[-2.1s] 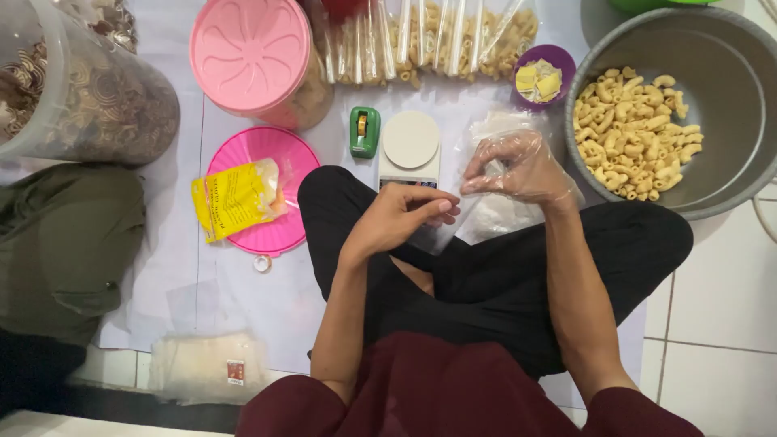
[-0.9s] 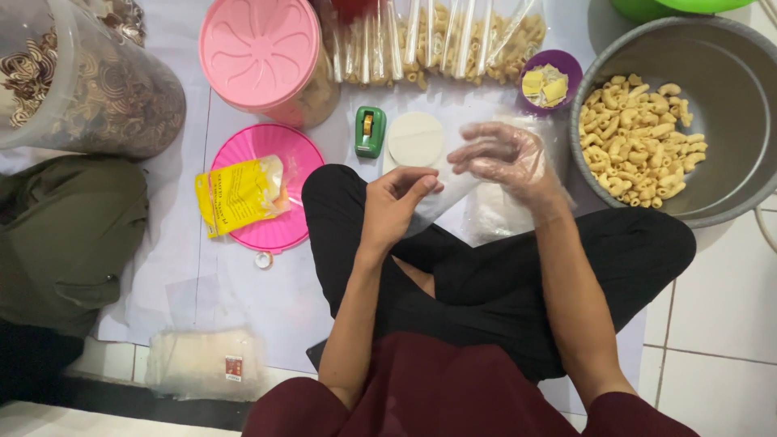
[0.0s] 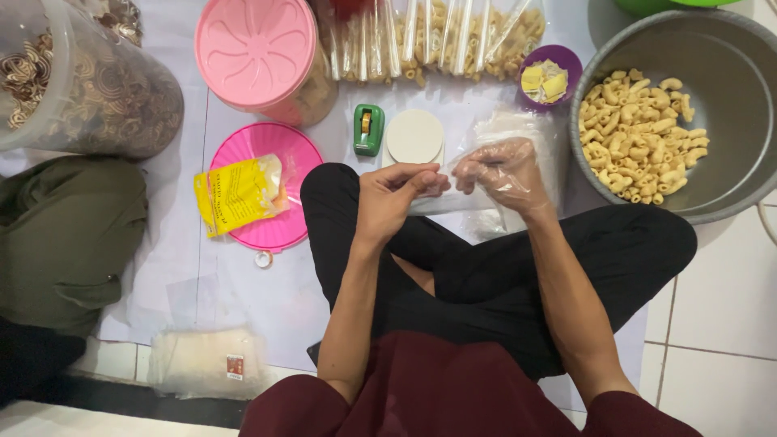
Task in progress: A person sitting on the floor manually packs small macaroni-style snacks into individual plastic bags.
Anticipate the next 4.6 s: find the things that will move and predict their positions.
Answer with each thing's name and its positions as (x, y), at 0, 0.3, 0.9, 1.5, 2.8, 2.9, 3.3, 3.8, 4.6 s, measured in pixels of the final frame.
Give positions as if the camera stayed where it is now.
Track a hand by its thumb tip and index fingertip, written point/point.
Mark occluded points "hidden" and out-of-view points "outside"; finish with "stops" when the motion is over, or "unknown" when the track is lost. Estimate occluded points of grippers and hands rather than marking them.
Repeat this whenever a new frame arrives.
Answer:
clear plastic bag: (449, 197) (440, 198) (454, 190) (445, 204) (470, 231) (472, 225) (465, 223) (448, 163) (460, 221)
left hand: (436, 175)/(437, 164) (443, 175)/(428, 166) (445, 183)/(430, 165) (453, 188)/(424, 173) (454, 205)/(465, 202) (448, 221)/(461, 212) (448, 216)/(443, 204) (466, 198)/(448, 165) (455, 201)/(426, 121)
right hand: (452, 172)/(458, 171) (460, 173)/(457, 157) (464, 181)/(481, 168) (457, 179)/(461, 164) (476, 190)/(471, 155) (480, 182)/(476, 149) (450, 165)/(486, 97) (447, 173)/(458, 163) (458, 198)/(459, 189)

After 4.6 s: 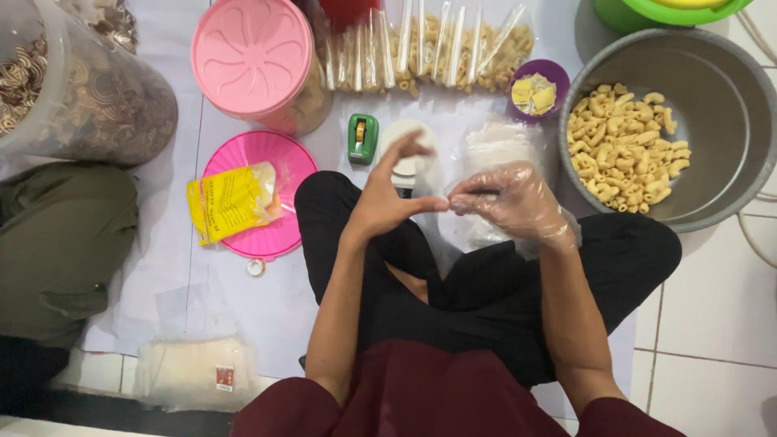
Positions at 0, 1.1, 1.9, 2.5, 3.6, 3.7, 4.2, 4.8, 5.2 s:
clear plastic bag: (454, 228) (455, 228) (453, 208) (445, 205) (347, 229) (275, 269) (261, 410) (282, 380) (282, 380)
left hand: (449, 209)/(421, 131) (450, 182)/(434, 177) (432, 184)/(420, 176) (439, 184)/(437, 172) (313, 195)/(318, 194) (253, 230)/(248, 223) (240, 369)/(235, 379) (242, 328)/(214, 332) (500, 179)/(497, 141)
right hand: (452, 206)/(453, 197) (461, 189)/(468, 177) (497, 151)/(484, 133) (460, 176)/(470, 163) (468, 162)/(463, 159) (480, 154)/(476, 155) (531, 150)/(523, 158) (511, 187)/(542, 179) (532, 186)/(544, 175)

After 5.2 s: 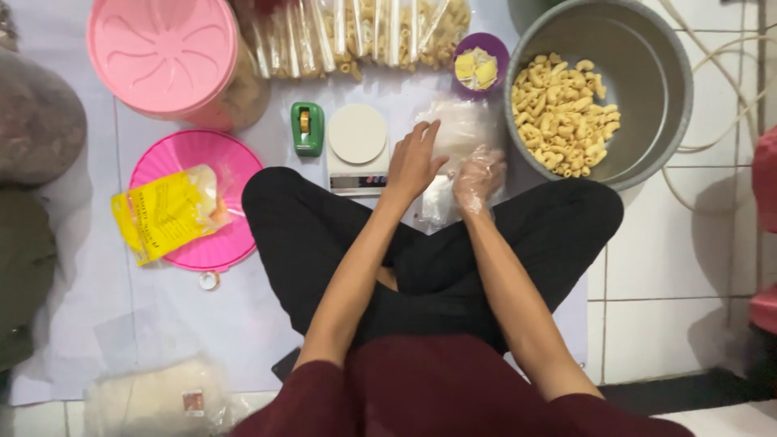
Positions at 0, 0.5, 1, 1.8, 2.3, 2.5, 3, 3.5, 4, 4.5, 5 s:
clear plastic bag: (459, 140) (453, 141) (459, 149) (434, 193) (435, 176) (436, 165) (435, 153) (407, 159) (431, 181) (407, 198) (378, 185)
left hand: (445, 160)/(438, 122) (446, 147)/(457, 124) (446, 167)/(444, 136) (421, 164)/(416, 149) (421, 175)/(414, 156) (426, 177)/(387, 116) (428, 174)/(420, 174) (408, 190)/(408, 188) (400, 200)/(398, 212) (394, 179)/(398, 173) (351, 189)/(358, 160)
right hand: (474, 163)/(485, 151) (452, 172)/(497, 146) (482, 157)/(501, 149) (467, 182)/(476, 143) (457, 158)/(480, 139) (442, 167)/(472, 143) (430, 178)/(462, 166) (410, 194)/(428, 174) (465, 148)/(465, 140) (426, 197)/(413, 203) (420, 206)/(436, 200)

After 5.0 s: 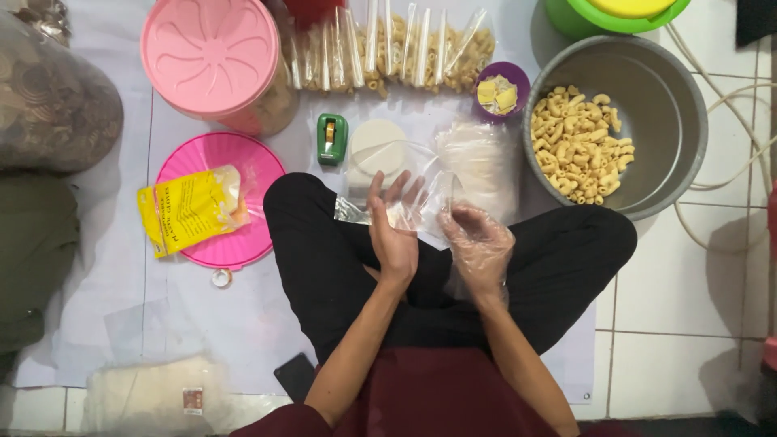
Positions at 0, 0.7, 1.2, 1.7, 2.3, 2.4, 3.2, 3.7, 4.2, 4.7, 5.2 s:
clear plastic bag: (398, 194) (402, 195) (397, 212) (409, 225) (404, 221) (403, 222) (421, 216) (410, 230) (412, 229) (410, 245) (403, 242)
left hand: (371, 198)/(378, 172) (390, 198)/(404, 174) (437, 221)/(404, 176) (410, 212)/(412, 189) (412, 223)/(404, 177) (418, 223)/(408, 179) (428, 238)/(398, 180) (408, 238)/(417, 190) (389, 221)/(379, 180) (380, 215)/(375, 183) (375, 217)/(375, 180)
right hand: (435, 217)/(452, 213) (461, 238)/(452, 172) (418, 253)/(450, 159) (420, 239)/(417, 205) (408, 238)/(398, 227) (408, 241)/(398, 221) (402, 253)/(412, 179) (420, 236)/(400, 183) (416, 217)/(416, 194) (393, 268)/(381, 211) (395, 257)/(388, 206)

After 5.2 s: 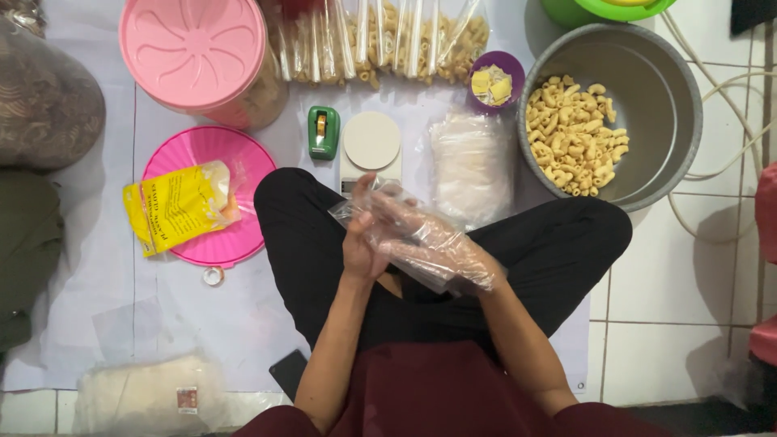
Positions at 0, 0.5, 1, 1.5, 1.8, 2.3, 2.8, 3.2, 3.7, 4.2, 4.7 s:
clear plastic bag: (398, 234) (394, 223) (364, 214) (358, 199) (364, 195) (369, 190) (388, 190) (390, 192) (391, 196) (391, 196) (379, 198)
small handful of macaroni snacks: hidden hidden hidden hidden hidden hidden hidden (422, 210) (382, 185) (388, 193) (389, 192)
left hand: (369, 210)/(368, 171) (356, 196)/(367, 184) (325, 195)/(338, 176) (323, 182)/(343, 171) (331, 177)/(350, 169) (340, 178)/(361, 172) (357, 178)/(382, 170) (357, 181)/(380, 172) (358, 183)/(379, 170) (357, 183)/(379, 168) (347, 183)/(378, 167)
right hand: (390, 251)/(381, 197) (407, 262)/(392, 207) (632, 181)/(617, 163) (545, 170)/(547, 147) (539, 172)/(539, 152) (543, 158)/(539, 149) (558, 140)/(563, 125) (422, 227)/(418, 200) (421, 220)/(415, 201) (419, 219)/(420, 199) (542, 156)/(550, 145)

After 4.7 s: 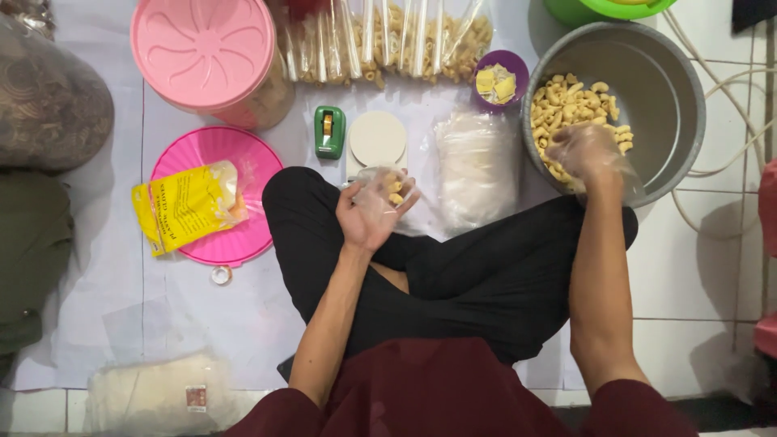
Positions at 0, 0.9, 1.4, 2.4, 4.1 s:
clear plastic bag: (386, 197) (387, 199) (391, 193) (389, 198) (458, 194)
small handful of macaroni snacks: (396, 191) (396, 192) (397, 188) hidden (441, 181)
small handful of macaroni snacks: hidden hidden (534, 140) (386, 178) (445, 180)
right hand: (548, 155)/(556, 144) (554, 167)/(561, 163) (530, 143)/(531, 129) (414, 217)/(388, 190) (447, 213)/(448, 160)

